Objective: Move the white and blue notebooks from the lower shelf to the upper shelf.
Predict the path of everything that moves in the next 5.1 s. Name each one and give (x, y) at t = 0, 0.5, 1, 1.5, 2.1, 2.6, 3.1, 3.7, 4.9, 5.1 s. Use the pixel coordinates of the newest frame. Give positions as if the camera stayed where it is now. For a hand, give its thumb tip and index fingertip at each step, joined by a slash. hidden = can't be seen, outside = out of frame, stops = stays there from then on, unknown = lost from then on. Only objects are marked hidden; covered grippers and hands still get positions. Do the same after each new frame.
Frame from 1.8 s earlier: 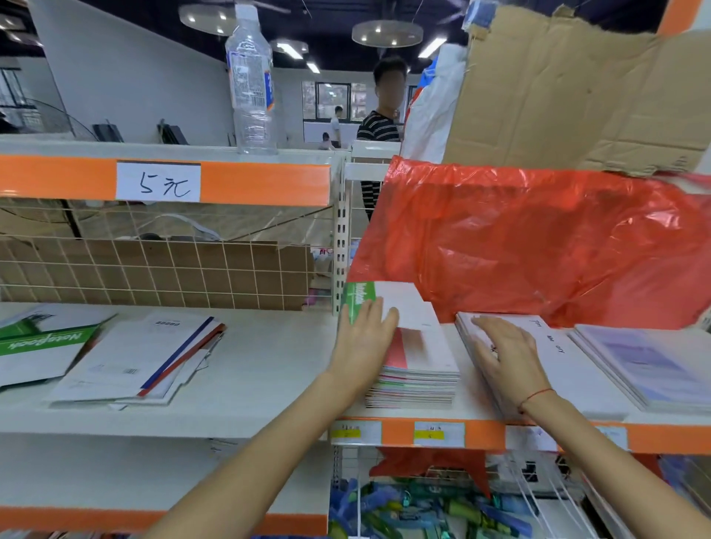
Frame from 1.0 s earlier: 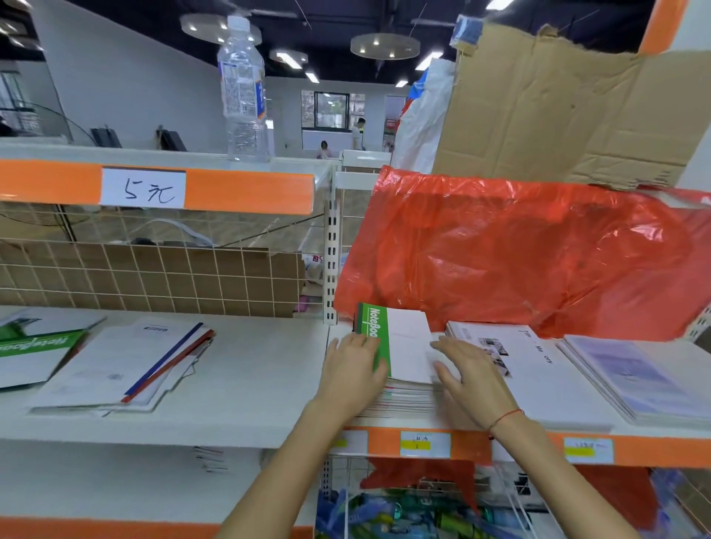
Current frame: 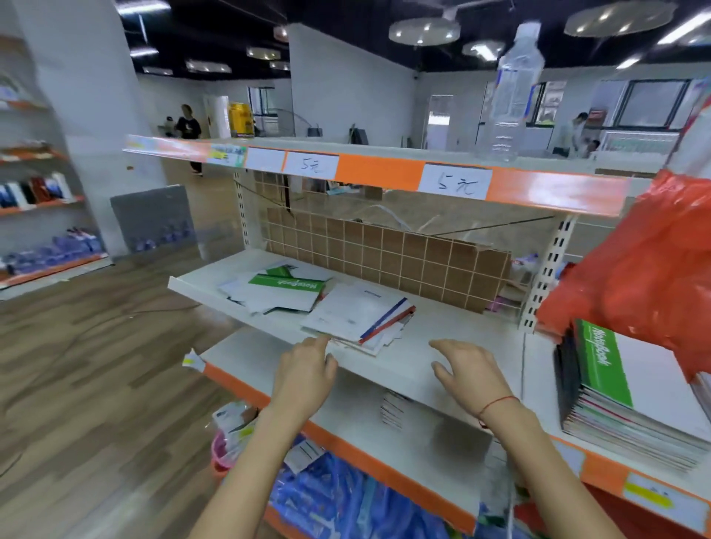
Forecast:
blue and white notebook: (355, 310) (355, 310) (355, 310) (358, 304) (355, 301) (354, 295) (353, 294) (342, 296) (353, 303) (370, 286)
green and white notebook: (283, 291) (283, 291) (283, 291) (291, 297) (298, 293) (296, 292) (294, 293) (290, 292) (291, 288) (310, 282)
left hand: (328, 347)/(329, 326) (197, 341)/(206, 326) (241, 307)/(248, 289) (255, 298)/(258, 276) (273, 295)/(269, 289) (276, 295)/(271, 287) (276, 298)/(271, 286) (271, 315)/(280, 288) (257, 303)/(283, 278) (264, 296)/(293, 273)
right hand: (432, 354)/(426, 333) (338, 343)/(342, 323) (339, 319)/(352, 302) (328, 318)/(347, 315) (330, 306)/(337, 315) (336, 305)/(331, 277) (357, 298)/(363, 292) (309, 313)/(342, 300) (365, 353)/(353, 309) (387, 338)/(372, 295)

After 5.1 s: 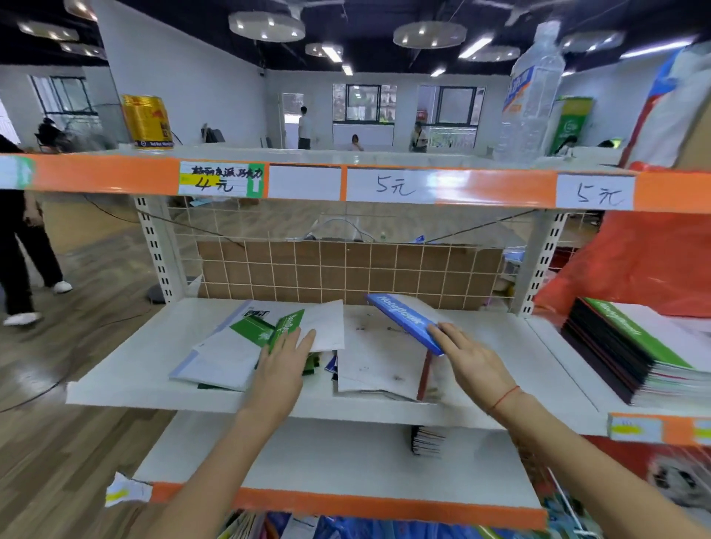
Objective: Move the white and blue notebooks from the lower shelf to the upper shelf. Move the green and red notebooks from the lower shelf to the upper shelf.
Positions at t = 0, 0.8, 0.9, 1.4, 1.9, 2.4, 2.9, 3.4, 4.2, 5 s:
blue and white notebook: (413, 319) (677, 303) (692, 308) (675, 338) (686, 336) (679, 332) (676, 339) hidden hidden hidden
green and white notebook: (308, 328) (468, 301) (489, 304) (514, 313) (514, 299) (522, 290) (572, 289) (599, 334) (607, 332) (614, 317)
left hand: (274, 370)/(304, 326) (472, 379)/(501, 328) (506, 378)/(534, 329) (572, 384)/(587, 330) (568, 362)/(587, 314) (580, 346)/(597, 305) (632, 332)/(643, 306) (693, 365)/(667, 351) (687, 350)/(664, 332) (393, 397)/(372, 361)
right hand: (464, 375)/(436, 331) (703, 347)/(701, 327) outside (676, 371)/(676, 361) outside/(645, 345) outside/(639, 338) outside outside outside (520, 376)/(499, 339)

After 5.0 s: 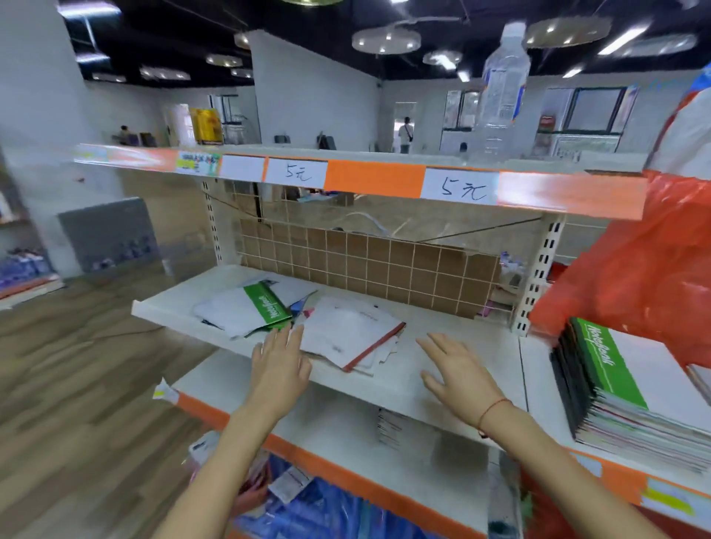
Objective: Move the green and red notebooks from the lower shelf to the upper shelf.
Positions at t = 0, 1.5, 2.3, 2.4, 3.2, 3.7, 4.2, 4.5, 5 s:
red and white notebook: (348, 331) (376, 278) (351, 320) (352, 319) (355, 314) (352, 314) (354, 313) (350, 312) (361, 317)
green and white notebook: (244, 308) (255, 307) (269, 316) (276, 320) (279, 321) (282, 317) (288, 316) stops
left hand: (304, 352)/(298, 321) (273, 303)/(265, 311) (270, 314)/(256, 306) (282, 316)/(260, 312) (297, 334)/(268, 324) (308, 301)/(281, 310) (277, 338)/(283, 316) (266, 331)/(279, 318) (269, 331)/(281, 320)
right hand: (419, 363)/(415, 328) (394, 282)/(391, 268) (326, 338)/(355, 328) (324, 346)/(347, 324) (327, 334)/(354, 327) (321, 334)/(347, 320) (322, 329)/(345, 328) (323, 334)/(358, 323) (374, 376)/(365, 346)

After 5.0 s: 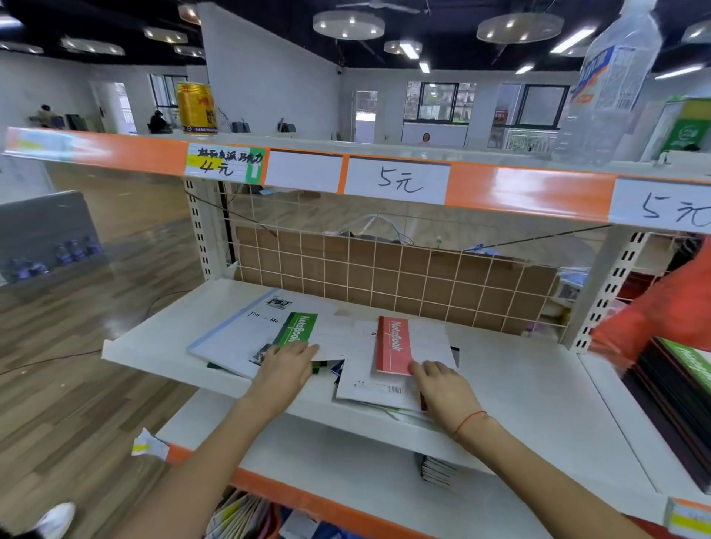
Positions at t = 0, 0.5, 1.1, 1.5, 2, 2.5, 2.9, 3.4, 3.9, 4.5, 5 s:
red and white notebook: (413, 347) (466, 351) outside outside outside outside outside outside hidden hidden hidden
green and white notebook: (312, 338) (348, 325) (477, 348) (575, 347) (594, 344) (613, 340) (619, 334) (697, 368) (696, 390) (702, 390) (699, 370)
left hand: (300, 372)/(312, 355) (309, 386)/(345, 344) (457, 426)/(510, 378) (606, 439)/(660, 385) (655, 427)/(699, 379) (680, 413)/(709, 370) (673, 409)/outside outside outside outside outside/(710, 385)
right hand: (440, 421)/(424, 384) (504, 372)/(487, 365) outside outside outside outside outside outside outside outside outside

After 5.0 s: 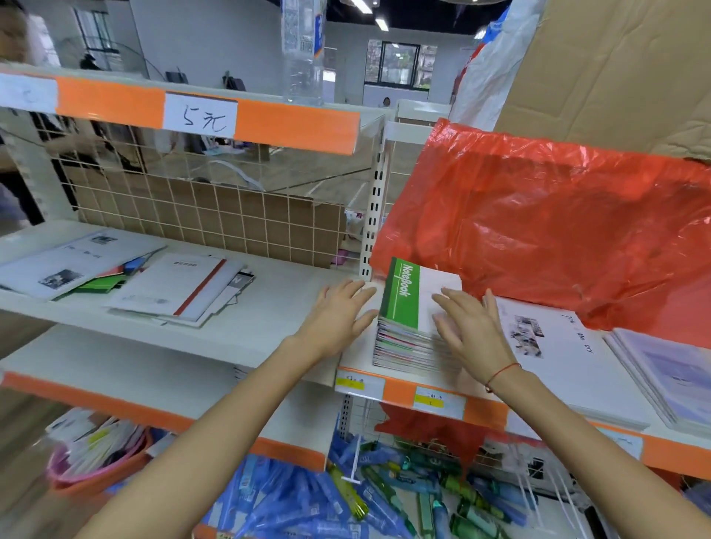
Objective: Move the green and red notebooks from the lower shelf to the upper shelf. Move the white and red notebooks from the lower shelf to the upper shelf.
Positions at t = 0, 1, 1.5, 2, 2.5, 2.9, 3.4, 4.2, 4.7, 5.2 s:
red and white notebook: (169, 283) (169, 283) (169, 283) (160, 254) (218, 249) (189, 274) (194, 278) (183, 284) (189, 294) (228, 262)
large white notebook with photo cover: (76, 262) (76, 262) (76, 262) (85, 262) (84, 262) (83, 263) (82, 269) (75, 287) (74, 286) (99, 273)
left hand: (375, 307)/(374, 283) (38, 318)/(44, 291) (60, 293)/(59, 276) (76, 287)/(79, 271) (73, 291)/(79, 275) (67, 282)/(80, 276) (99, 280)/(100, 269) (83, 303)/(66, 318) (56, 326)/(85, 280) (49, 289)/(95, 268)
right hand: (437, 314)/(434, 303) (150, 314)/(162, 287) (143, 315)/(172, 283) (172, 286)/(143, 234) (196, 259)/(216, 242) (182, 288)/(187, 289) (173, 310)/(192, 281) (157, 312)/(181, 314) (189, 329)/(174, 297) (228, 284)/(213, 266)

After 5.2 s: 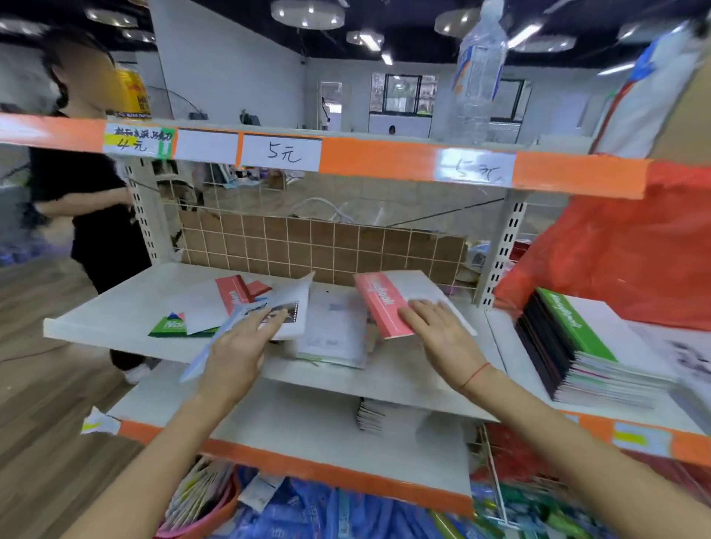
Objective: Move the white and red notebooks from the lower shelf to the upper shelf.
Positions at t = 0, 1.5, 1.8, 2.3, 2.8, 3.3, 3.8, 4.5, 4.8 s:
red and white notebook: (411, 301) (602, 327) (609, 332) stops
large white notebook with photo cover: (258, 317) (520, 307) (560, 304) (661, 301) outside outside outside outside outside
left hand: (254, 339)/(282, 314) (491, 332)/(527, 303) (521, 311)/(563, 297) (672, 291)/(677, 288) outside outside outside outside/(710, 383) outside/(698, 392)
right hand: (428, 325)/(406, 306) (606, 361)/(582, 345) (600, 304)/(595, 327) (685, 294)/(673, 299) outside outside outside outside outside

